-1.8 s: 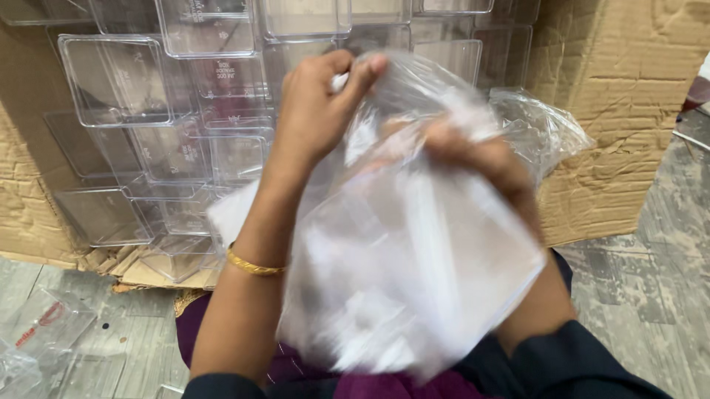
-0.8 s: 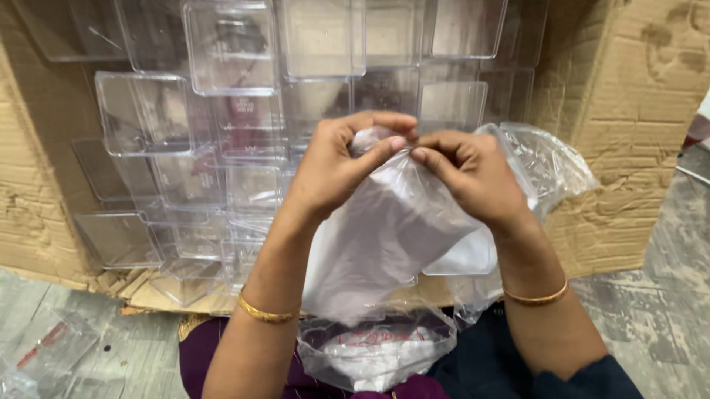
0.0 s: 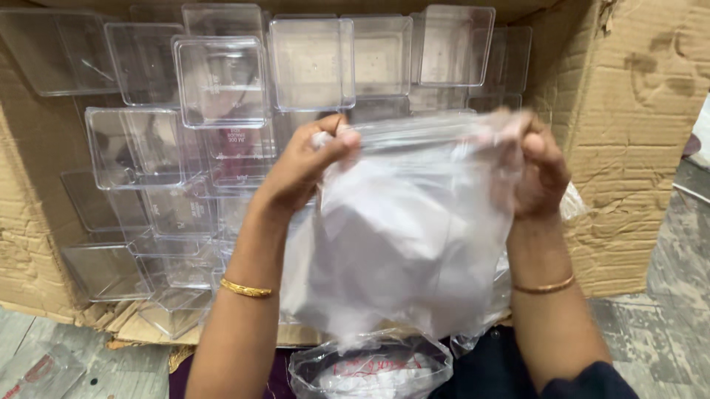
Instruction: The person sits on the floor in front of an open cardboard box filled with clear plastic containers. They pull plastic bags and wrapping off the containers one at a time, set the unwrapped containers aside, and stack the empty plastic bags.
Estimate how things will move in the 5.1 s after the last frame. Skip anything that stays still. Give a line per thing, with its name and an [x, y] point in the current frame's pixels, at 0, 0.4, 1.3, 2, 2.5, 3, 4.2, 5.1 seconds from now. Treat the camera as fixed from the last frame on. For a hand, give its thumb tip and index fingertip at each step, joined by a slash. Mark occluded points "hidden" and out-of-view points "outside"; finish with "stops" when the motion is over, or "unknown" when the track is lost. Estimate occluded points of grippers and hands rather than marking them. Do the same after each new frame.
bunch of translucent plastic bags: [333, 266] [283, 198] [247, 269] [306, 290] [312, 305] [316, 316] [302, 329] [302, 328]
clear plastic container: [313, 61] [308, 46] [311, 178] [387, 222] [367, 307] [459, 189] [480, 199] [483, 198]
single clear plastic bag: [422, 211] [346, 88] [318, 213] [397, 220] [356, 333] [445, 181] [474, 192] [475, 188]
left hand: [360, 137]/[349, 146] [255, 36]/[260, 17] [265, 141]/[281, 124] [309, 165]/[309, 187] unknown
right hand: [492, 141]/[483, 145] [357, 23]/[347, 24] [364, 143]/[340, 117] [388, 165]/[374, 157] [369, 236]/[355, 215] [567, 137]/[554, 126] [509, 207]/[505, 187] [509, 205]/[508, 184]

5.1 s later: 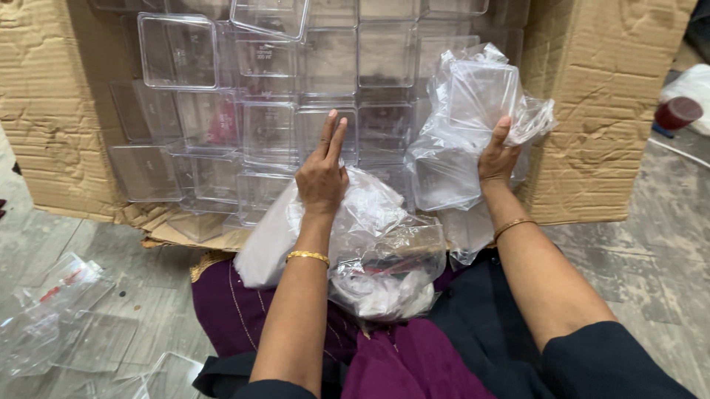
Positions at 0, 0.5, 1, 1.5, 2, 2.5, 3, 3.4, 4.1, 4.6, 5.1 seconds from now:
bunch of translucent plastic bags: [316, 222] [324, 221] [339, 156] [395, 168] [426, 192] [439, 209] [379, 280] [367, 294] [473, 245] [502, 227] [500, 211]
clear plastic container: [483, 98] [568, 148] hidden hidden hidden hidden hidden hidden hidden hidden hidden
single clear plastic bag: [477, 102] [587, 119] [497, 202] [512, 188] [534, 161] [551, 169] [448, 193] [399, 187] [621, 206] [705, 235] [645, 154]
left hand: [326, 163]/[343, 117] [328, 162]/[343, 118] [464, 136]/[473, 119] [485, 86]/[494, 71] [526, 120]/[547, 53] [536, 106]/[524, 92] [430, 162]/[414, 146] [368, 188]/[356, 179] [637, 216]/[659, 195] [583, 145]/[593, 142] [569, 156]/[583, 146]
right hand: [506, 110]/[507, 101] [616, 92]/[593, 85] [530, 171]/[535, 167] [532, 149]/[541, 140] [547, 115]/[560, 108] [587, 90]/[593, 67] [456, 221]/[473, 211] [472, 201]/[479, 171] [608, 221]/[603, 216] outside [675, 145]/[672, 142]

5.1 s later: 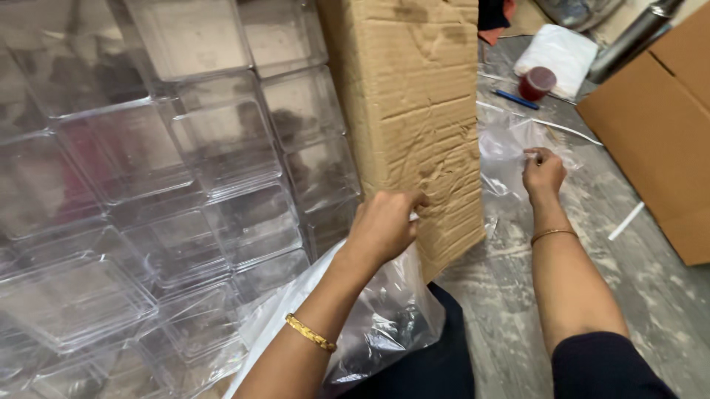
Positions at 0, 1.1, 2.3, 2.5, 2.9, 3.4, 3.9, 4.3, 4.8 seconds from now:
bunch of translucent plastic bags: [349, 316] outside outside outside outside outside outside outside outside
single clear plastic bag: [508, 155] [521, 171] stops
clear plastic container: hidden hidden hidden hidden hidden [19, 327] [36, 320] [72, 318] [74, 291]
left hand: [412, 220]/[425, 203] outside [130, 392]/[135, 371] [127, 395]/[133, 375] [126, 398]/[131, 377] outside outside outside outside
right hand: [530, 147]/[526, 143] [254, 263]/[264, 221] [270, 325]/[271, 290] [269, 325]/[269, 291] [271, 323]/[271, 290] [159, 312]/[158, 269] [76, 308]/[66, 253] [114, 275]/[104, 251] [97, 232]/[84, 217]

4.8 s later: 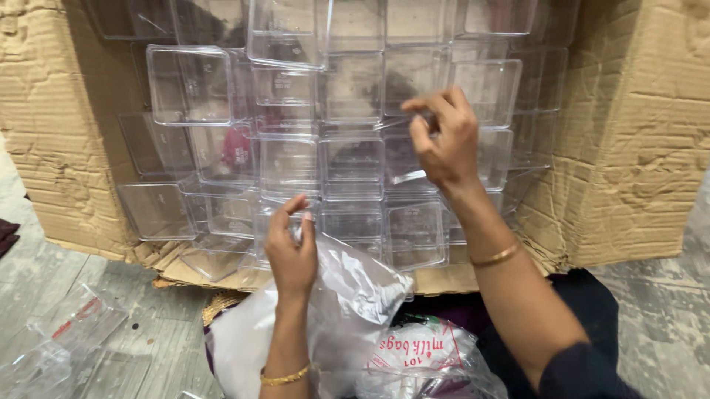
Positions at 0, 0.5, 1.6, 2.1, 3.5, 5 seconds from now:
bunch of translucent plastic bags: [311, 321] [306, 321] [348, 376] outside [352, 398] [347, 344]
clear plastic container: [413, 150] [356, 137] [409, 244] [457, 295] [467, 310] [466, 176]
left hand: [307, 213]/[302, 194] [309, 216]/[309, 201] [392, 271]/[361, 216] [399, 296]/[428, 267] [437, 308]/[427, 280] [381, 237]/[367, 211]
right hand: [419, 120]/[409, 109] [319, 119]/[348, 125] [448, 255]/[426, 275] [501, 254]/[499, 237] [477, 379]/[505, 268] [489, 174]/[502, 141]

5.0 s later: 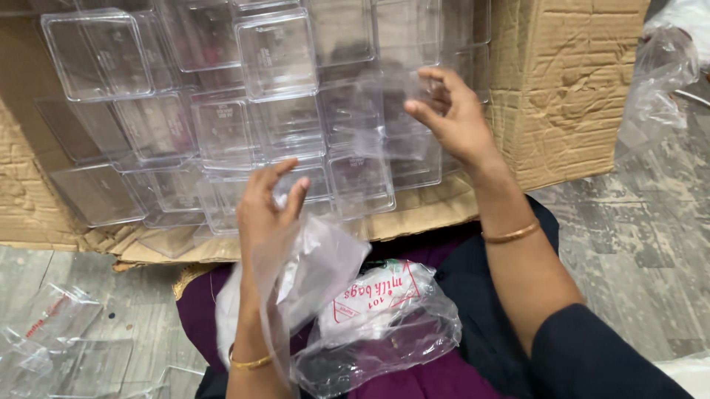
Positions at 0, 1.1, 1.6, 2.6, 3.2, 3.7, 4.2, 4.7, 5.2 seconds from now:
bunch of translucent plastic bags: [291, 283] [302, 298] [339, 279] [325, 302] [303, 298] [310, 308] [312, 304] [317, 312] [316, 319]
clear plastic container: [390, 113] [356, 152] hidden hidden hidden hidden hidden hidden hidden
clear plastic container: [362, 183] [412, 215] [413, 204] [327, 183] [363, 183] [372, 191] [381, 193] [384, 199] [392, 211]
left hand: [310, 180]/[295, 158] [404, 224]/[388, 182] [406, 171]/[380, 178] [303, 171]/[329, 149] [331, 160]/[348, 155] [333, 172]/[358, 160] [342, 178]/[356, 173] [345, 176]/[361, 179] [355, 205]/[370, 207]
right hand: [410, 107]/[422, 74] [392, 138]/[400, 102] [410, 234]/[421, 151] [525, 145]/[510, 91] [396, 242]/[435, 100] [392, 256]/[405, 127] [399, 263]/[417, 128] [402, 271]/[409, 133] [400, 271]/[403, 147]

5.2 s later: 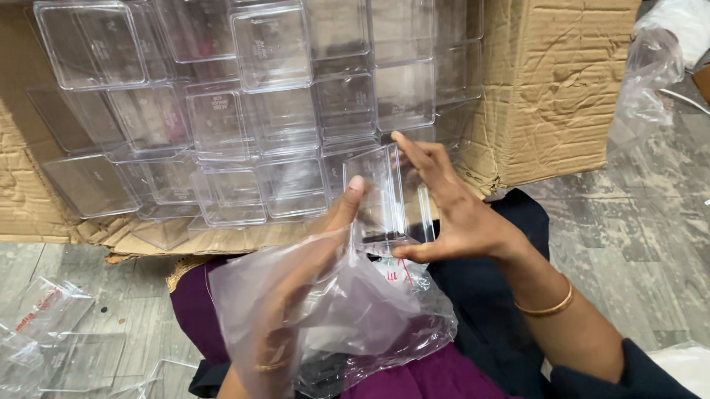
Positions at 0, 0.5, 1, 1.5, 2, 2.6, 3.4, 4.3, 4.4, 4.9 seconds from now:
bunch of translucent plastic bags: [311, 305] [307, 310] [293, 312] [298, 280] [306, 248] [291, 225] [288, 233] [291, 227] [296, 223] [305, 213]
clear plastic container: [386, 197] [389, 189] [411, 212] [401, 186] [370, 106] [345, 112] [348, 116] [343, 110] stops
left hand: [350, 193]/[365, 197] [405, 218]/[354, 186] [391, 254]/[374, 192] [385, 188]/[353, 154] [328, 140]/[298, 112] [322, 125]/[320, 87] [321, 115]/[324, 85] [324, 124]/[321, 92] [329, 124]/[324, 96] [317, 105]/[321, 96]
right hand: [394, 258]/[398, 135] [379, 247]/[418, 139] [466, 197]/[429, 142] [439, 191]/[431, 123] [387, 102]/[402, 88] [344, 116]/[361, 73] [340, 150]/[333, 118] [347, 135]/[341, 109] [348, 127]/[351, 96] [374, 161]/[368, 137]

